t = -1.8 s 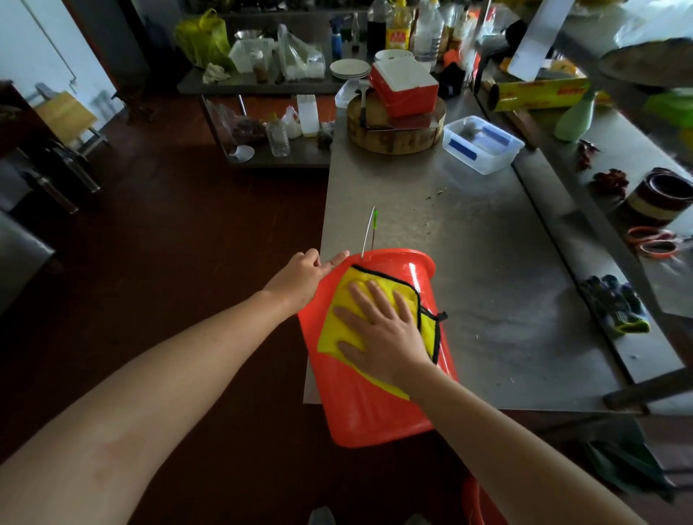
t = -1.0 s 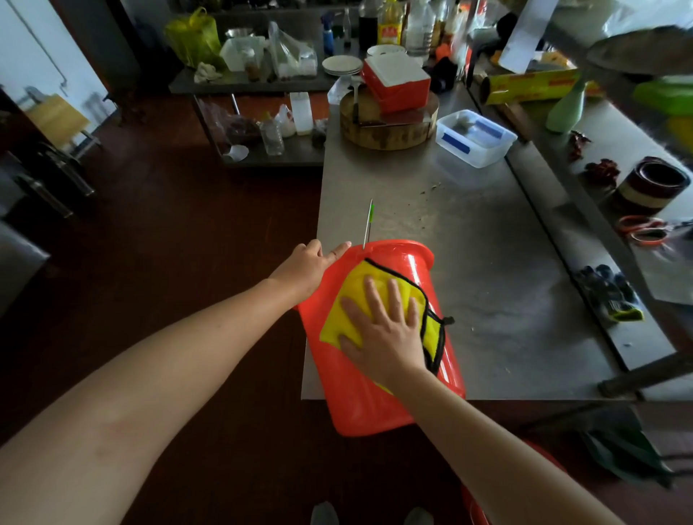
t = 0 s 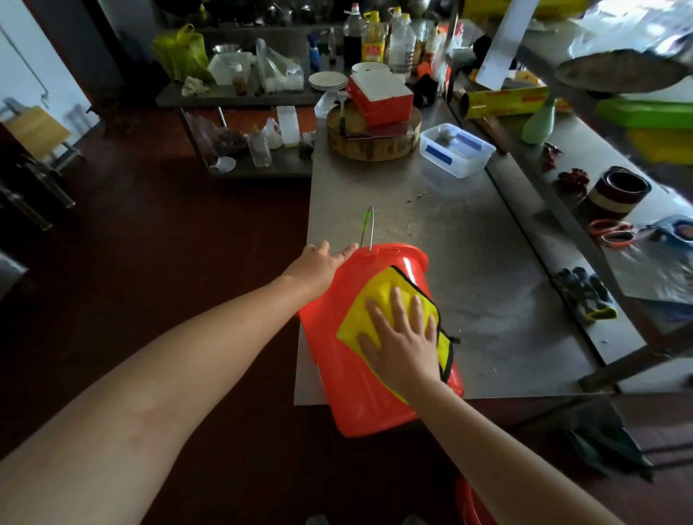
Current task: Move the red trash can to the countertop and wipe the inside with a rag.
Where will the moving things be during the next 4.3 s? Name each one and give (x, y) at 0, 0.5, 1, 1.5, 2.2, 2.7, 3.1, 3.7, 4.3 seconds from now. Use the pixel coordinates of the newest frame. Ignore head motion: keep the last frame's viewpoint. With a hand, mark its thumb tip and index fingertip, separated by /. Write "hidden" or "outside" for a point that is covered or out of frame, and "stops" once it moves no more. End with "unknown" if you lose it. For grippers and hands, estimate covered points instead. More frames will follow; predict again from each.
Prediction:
yellow rag with black trim: (393, 329) (396, 339) (422, 342) (391, 358) (420, 360) (375, 339) (359, 311) (393, 387) (372, 308)
right hand: (362, 333)/(375, 297) (370, 352)/(376, 313) (398, 344)/(413, 309) (364, 386)/(367, 343) (389, 385)/(404, 345) (341, 367)/(338, 326) (325, 334)/(325, 297) (361, 426)/(358, 380) (340, 319)/(342, 283)

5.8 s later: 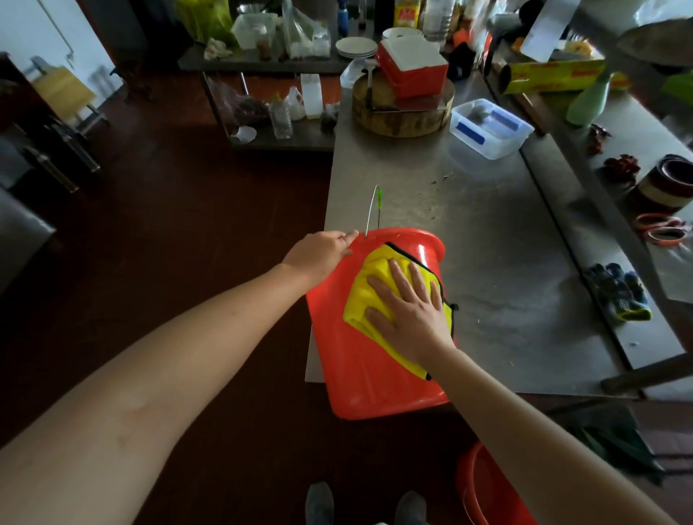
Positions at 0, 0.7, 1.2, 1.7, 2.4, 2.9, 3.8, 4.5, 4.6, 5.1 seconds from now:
red plastic trash can: (379, 324) (377, 324) (376, 323) (376, 326) (368, 331) (405, 330) (398, 320) (392, 324) stops
yellow rag with black trim: (397, 305) (407, 345) (398, 304) (409, 366) (399, 367) (410, 311) (438, 283) (380, 300) (392, 295) (432, 285)
left hand: (346, 252)/(352, 230) (319, 241)/(345, 226) (315, 246)/(338, 225) (318, 248)/(341, 231) (392, 241)/(392, 234) (376, 241)/(379, 236) (364, 238)/(370, 227) (367, 238)/(362, 240) stops
right hand: (370, 311)/(373, 275) (381, 343)/(383, 307) (374, 304)/(380, 273) (389, 368)/(394, 332) (373, 372)/(378, 334) (376, 307)/(384, 273) (423, 266)/(432, 242) (347, 314)/(345, 280) (361, 307)/(358, 271) (415, 271)/(423, 250)

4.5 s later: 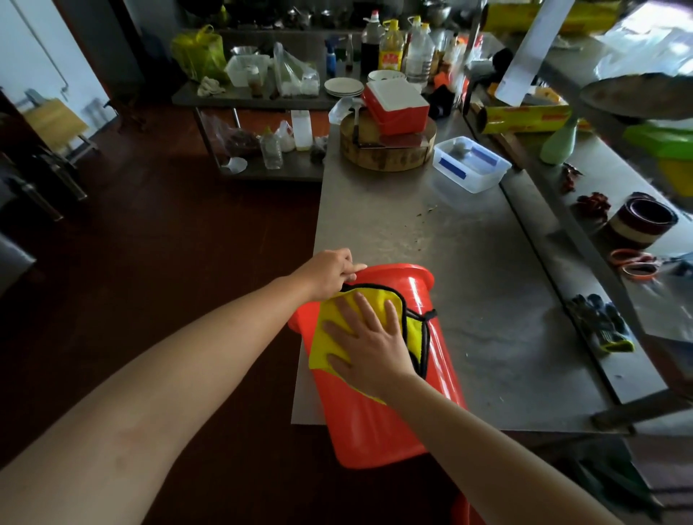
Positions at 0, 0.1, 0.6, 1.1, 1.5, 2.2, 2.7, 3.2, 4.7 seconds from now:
red plastic trash can: (379, 365) (376, 365) (380, 363) (378, 364) (379, 363) (377, 364) (381, 364) (367, 364) (363, 367)
yellow rag with black trim: (366, 340) (378, 336) (418, 324) (367, 365) (426, 347) (375, 390) (439, 389) (374, 409) (372, 376)
left hand: (353, 277)/(348, 279) (350, 277)/(349, 276) (350, 279)/(351, 280) (351, 276)/(351, 275) (350, 275)/(352, 277) (357, 272)/(359, 270) (373, 270)/(365, 278) (332, 274)/(340, 271) (329, 282)/(341, 270)
right hand: (333, 355)/(331, 320) (347, 348)/(344, 311) (401, 311)/(409, 288) (326, 402)/(322, 361) (411, 337)/(422, 309) (337, 424)/(334, 378) (428, 380)/(441, 348) (332, 443)/(334, 395) (337, 389)/(342, 348)

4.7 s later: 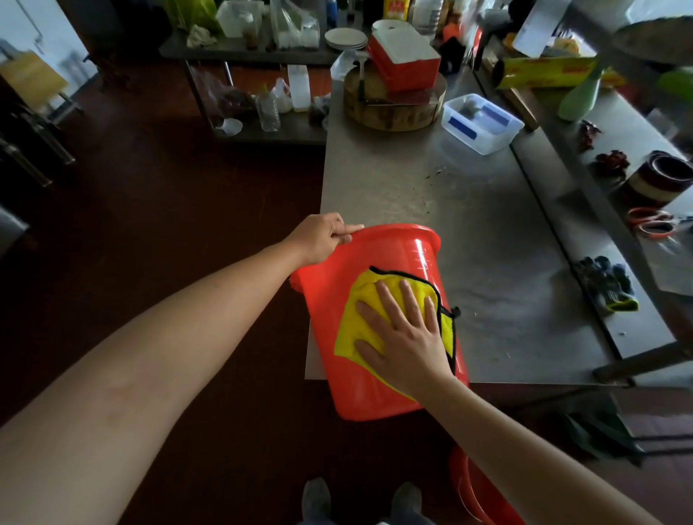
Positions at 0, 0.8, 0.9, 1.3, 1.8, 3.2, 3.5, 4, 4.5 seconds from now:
red plastic trash can: (381, 322) (384, 321) (385, 321) (387, 319) (383, 322) (400, 328) (412, 323) (405, 323) (392, 334)
yellow rag with black trim: (394, 329) (381, 290) (382, 293) (413, 352) (397, 293) (410, 296) (401, 294) (433, 291) (376, 315)
left hand: (347, 238)/(359, 226) (364, 232)/(373, 225) (365, 233)/(374, 225) (372, 231)/(381, 224) (360, 234)/(367, 227) (395, 232)/(404, 231) (377, 236)/(376, 239) (367, 242)/(375, 241) (389, 235)/(389, 239)
right hand: (359, 341)/(363, 302) (340, 299)/(345, 258) (344, 306)/(348, 266) (380, 378)/(383, 333) (367, 289)/(370, 258) (378, 287)/(388, 251) (359, 300)/(365, 261) (404, 278)/(420, 246) (334, 322)/(336, 283)

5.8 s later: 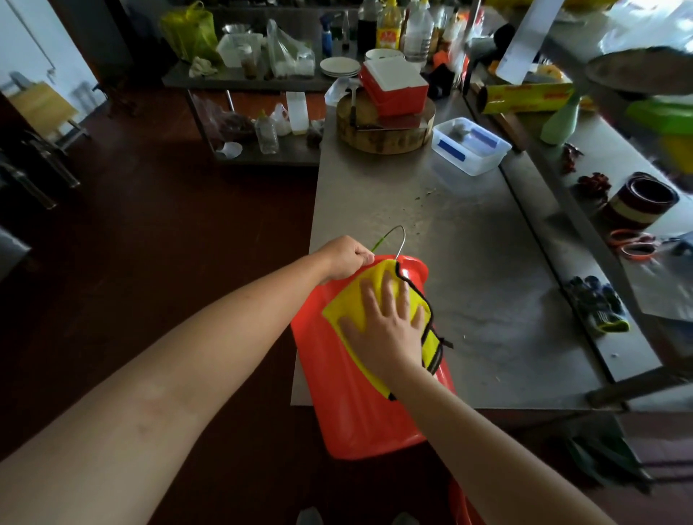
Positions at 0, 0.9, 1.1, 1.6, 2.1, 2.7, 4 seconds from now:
red plastic trash can: (371, 357) (379, 356) (381, 354) (373, 342) (377, 343) (370, 343) (365, 345)
yellow rag with black trim: (381, 325) (416, 332) (389, 328) (416, 316) (377, 339) (425, 343) (422, 358)
left hand: (372, 259)/(373, 261) (337, 270)/(363, 254) (334, 266)/(369, 253) (323, 264)/(352, 250) (318, 262)/(351, 246) (319, 261)/(352, 243) (349, 253)/(352, 249)
right hand: (343, 317)/(368, 279) (395, 327)/(409, 293) (347, 350)/(354, 307) (398, 312)/(412, 284) (337, 367)/(341, 325) (408, 334)/(428, 307) (411, 349)/(427, 321)

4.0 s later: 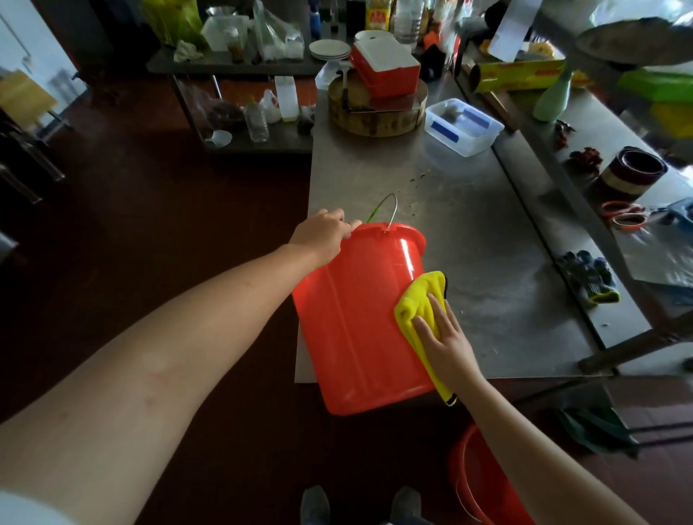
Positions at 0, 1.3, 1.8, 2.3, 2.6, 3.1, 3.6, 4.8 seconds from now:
red plastic trash can: (367, 318) (352, 317) (361, 315) (366, 318) (359, 318) (348, 317) (342, 318) (323, 325)
yellow rag with black trim: (424, 327) (353, 282) (377, 352) (376, 336) (377, 285) (373, 333) (363, 293) (360, 341)
left hand: (350, 228)/(352, 225) (317, 235)/(327, 227) (339, 231)/(346, 224) (380, 224)/(369, 237) (367, 222)/(363, 231) (341, 225)/(342, 227) (329, 225)/(331, 226) (305, 256)/(311, 235)
right hand: (414, 318)/(428, 292) (327, 298)/(322, 263) (353, 379)/(348, 338) (355, 343)/(352, 307) (362, 288)/(363, 257) (355, 360)/(351, 322) (341, 309)/(342, 275) (346, 358)/(343, 326)

